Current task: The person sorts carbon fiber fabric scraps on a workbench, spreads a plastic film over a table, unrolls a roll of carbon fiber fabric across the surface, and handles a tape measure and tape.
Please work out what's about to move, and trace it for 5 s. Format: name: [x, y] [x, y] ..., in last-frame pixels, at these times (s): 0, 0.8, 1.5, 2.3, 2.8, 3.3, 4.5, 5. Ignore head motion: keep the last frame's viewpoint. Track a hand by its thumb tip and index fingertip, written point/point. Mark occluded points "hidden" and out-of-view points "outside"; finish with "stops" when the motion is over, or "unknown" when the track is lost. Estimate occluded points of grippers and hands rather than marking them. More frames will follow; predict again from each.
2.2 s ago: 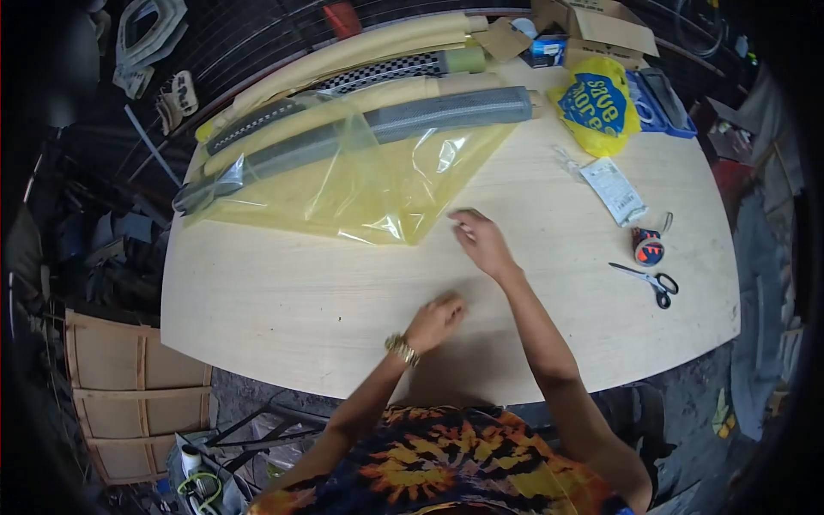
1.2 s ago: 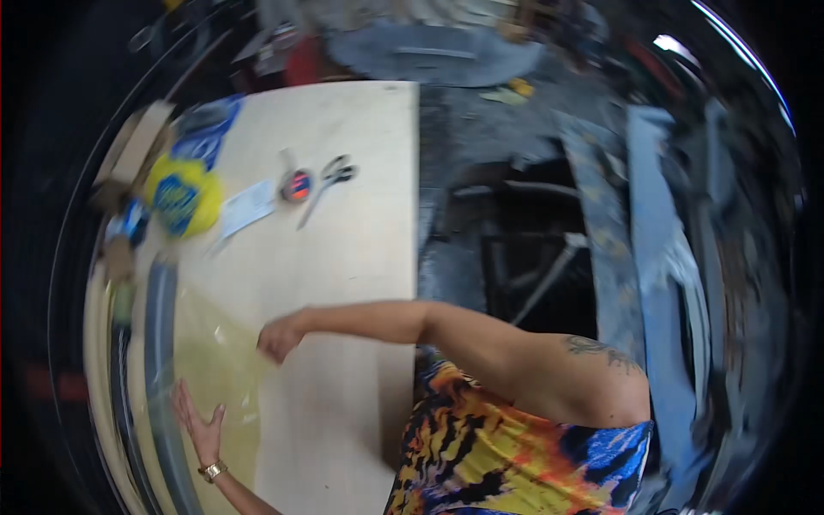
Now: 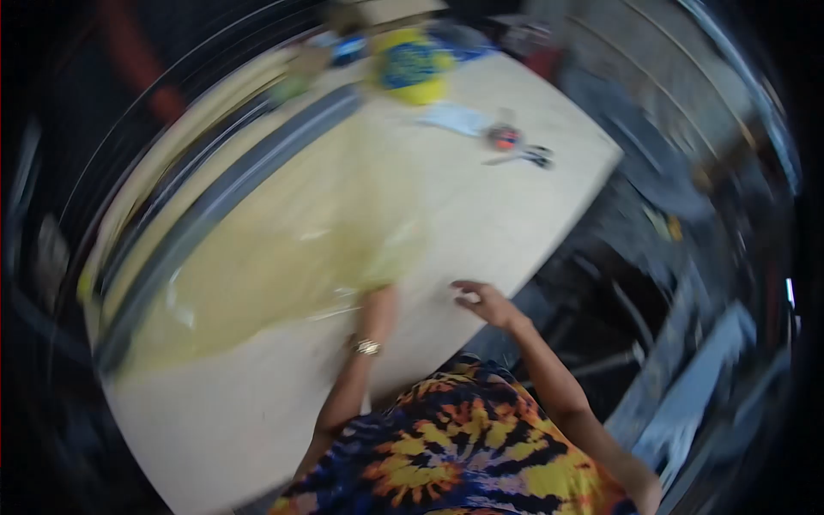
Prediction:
translucent yellow plastic film: [290, 245] [318, 245] [346, 235] [296, 324] [305, 310] [299, 304] [373, 246] [232, 360]
black-handled scissors: [525, 156] [525, 156] [525, 156] [491, 161] [563, 144] stops
left hand: [388, 295]/[386, 304] [318, 257]/[308, 221] [330, 327]/[313, 333] [355, 468]/[350, 466] [242, 383]/[224, 385] [184, 354]/[184, 359] [263, 357]/[228, 365] [170, 462]/[173, 463]
right hand: [458, 299]/[455, 286] [449, 282]/[437, 255] [521, 229]/[518, 223] [489, 163]/[480, 157] [453, 246]/[442, 217] [398, 372]/[386, 345] [530, 244]/[527, 227] [482, 351]/[493, 330]

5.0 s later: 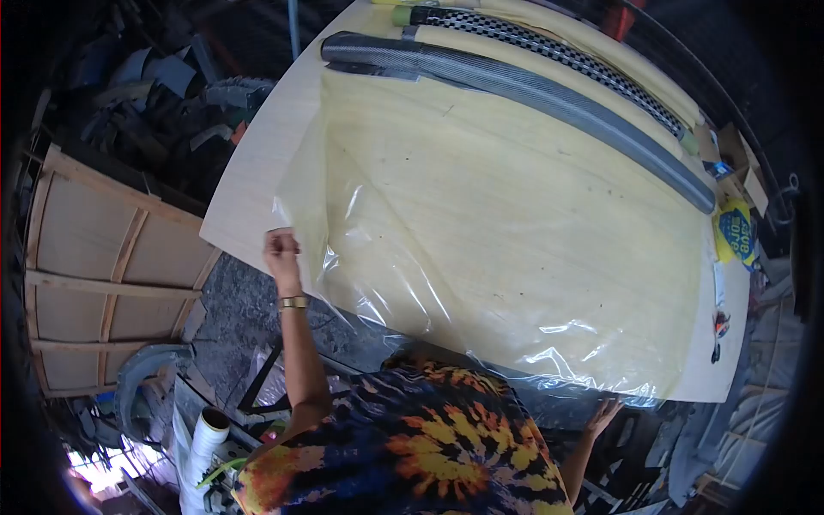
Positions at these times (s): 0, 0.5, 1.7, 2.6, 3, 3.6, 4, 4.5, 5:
translucent yellow plastic film: [496, 232] [470, 237] [526, 242] [492, 252] [477, 245] [495, 239] [547, 272] stops
roll of gray twill carbon fiber fabric: [547, 94] [547, 94] [547, 94] [547, 94] [547, 94] [547, 94] [547, 94] [553, 130] [555, 198]
left hand: [290, 231]/[292, 234] [226, 255]/[225, 262] [303, 248]/[322, 246] [228, 295]/[233, 300] [236, 305]/[240, 309] [430, 138]/[431, 121] [481, 65]/[478, 43] [484, 84]/[475, 64] [469, 167]/[468, 131]
right hand: [605, 400]/[619, 394] [610, 400]/[610, 394] [559, 430]/[549, 430] [636, 410]/[633, 412] [623, 421]/[619, 415] [507, 346]/[533, 328] [468, 372]/[492, 356] [474, 369]/[498, 351] [481, 355]/[506, 338]

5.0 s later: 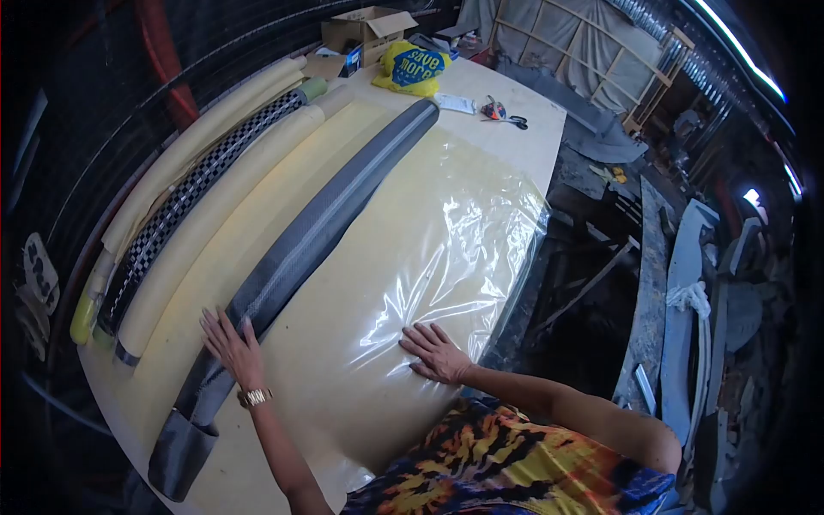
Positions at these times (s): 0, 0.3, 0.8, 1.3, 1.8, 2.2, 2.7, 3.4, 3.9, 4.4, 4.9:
roll of gray twill carbon fiber fabric: [294, 257] [325, 276] [373, 331] [383, 381] [368, 419] [376, 435] [318, 471] [192, 368] [227, 291] [219, 274] [225, 240]
left hand: [243, 320]/[215, 306] [242, 311]/[224, 312] [322, 396]/[286, 390] [363, 437]/[320, 437] [340, 477]/[303, 477] outside outside outside outside outside outside
right hand: [414, 364]/[404, 338] [408, 365]/[398, 334] [416, 305]/[398, 275] [435, 323]/[415, 297] [459, 319]/[441, 291] [452, 309]/[430, 281] [396, 237]/[386, 229] [223, 274]/[209, 257] [244, 253]/[226, 233] [252, 264]/[232, 242] [266, 268]/[245, 247]

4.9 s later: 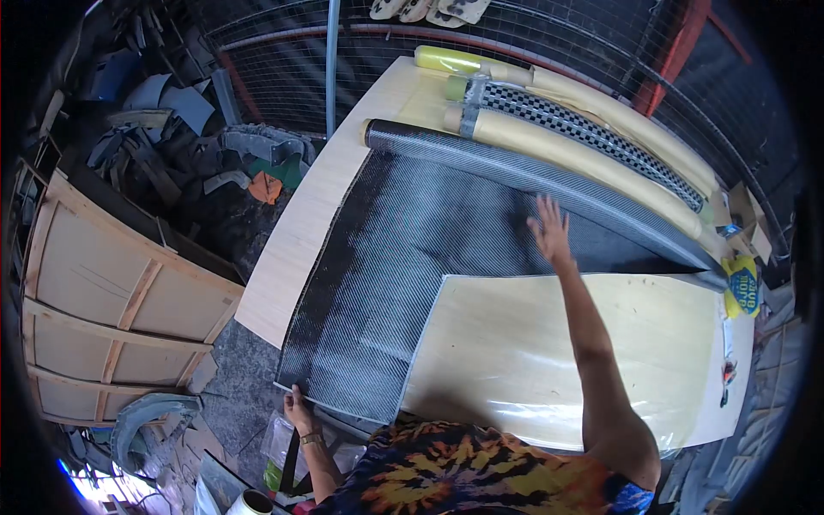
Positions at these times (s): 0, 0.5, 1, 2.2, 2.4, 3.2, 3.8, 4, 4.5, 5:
roll of gray twill carbon fiber fabric: [541, 176] [538, 167] [574, 181] [574, 181] [574, 181] [574, 181] [574, 181] [574, 181] [574, 181] [554, 165]
left hand: [294, 385]/[293, 393] [229, 352]/[234, 353] [213, 303]/[218, 311] [425, 260]/[429, 270] [464, 318]/[462, 323] [473, 374]/[475, 371] [484, 384]/[485, 380] [464, 350]/[464, 348] [327, 154]/[332, 149] [315, 99]/[308, 110]
right hand: [530, 222]/[542, 198] [438, 346]/[436, 312] unknown

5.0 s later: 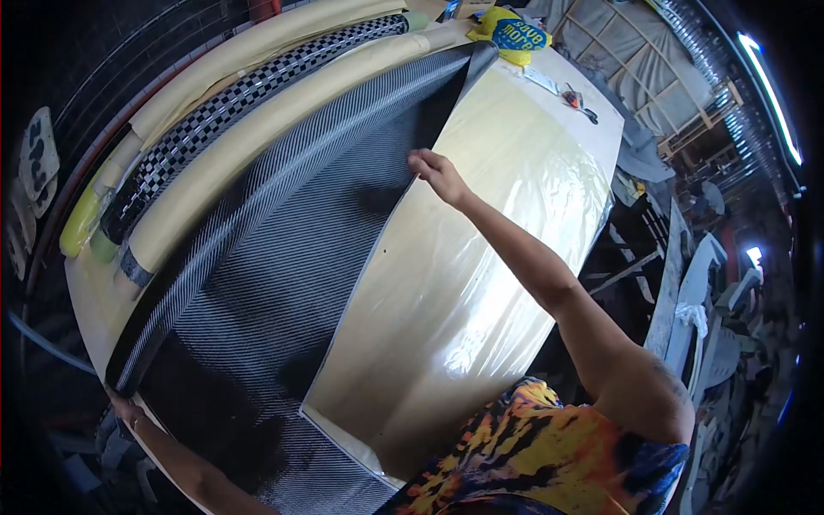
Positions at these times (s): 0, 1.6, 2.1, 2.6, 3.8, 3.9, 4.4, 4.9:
roll of gray twill carbon fiber fabric: [264, 187] [352, 447] [608, 451] [535, 223] [490, 228] [502, 246] [538, 314] [446, 300]
right hand: [413, 159]/[408, 158] [626, 120]/[564, 77] [585, 192]/[551, 176] [508, 172]/[476, 169] [449, 251]/[482, 221] [456, 259]/[491, 231] [508, 260]/[530, 235] [509, 272]/[528, 247]

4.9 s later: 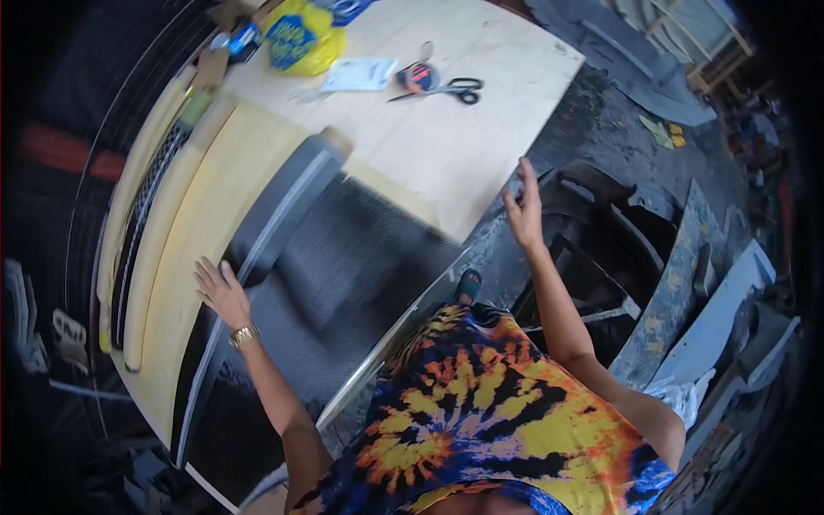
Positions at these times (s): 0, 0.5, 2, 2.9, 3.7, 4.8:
roll of gray twill carbon fiber fabric: [245, 264] [371, 226] [382, 201] stops
left hand: [225, 266]/[201, 260] [269, 290]/[246, 286] unknown
right hand: [505, 193]/[522, 161] [512, 214]/[519, 191] [526, 300]/[526, 300] [531, 298]/[531, 298] [531, 302]/[529, 302] [740, 271]/[759, 263]

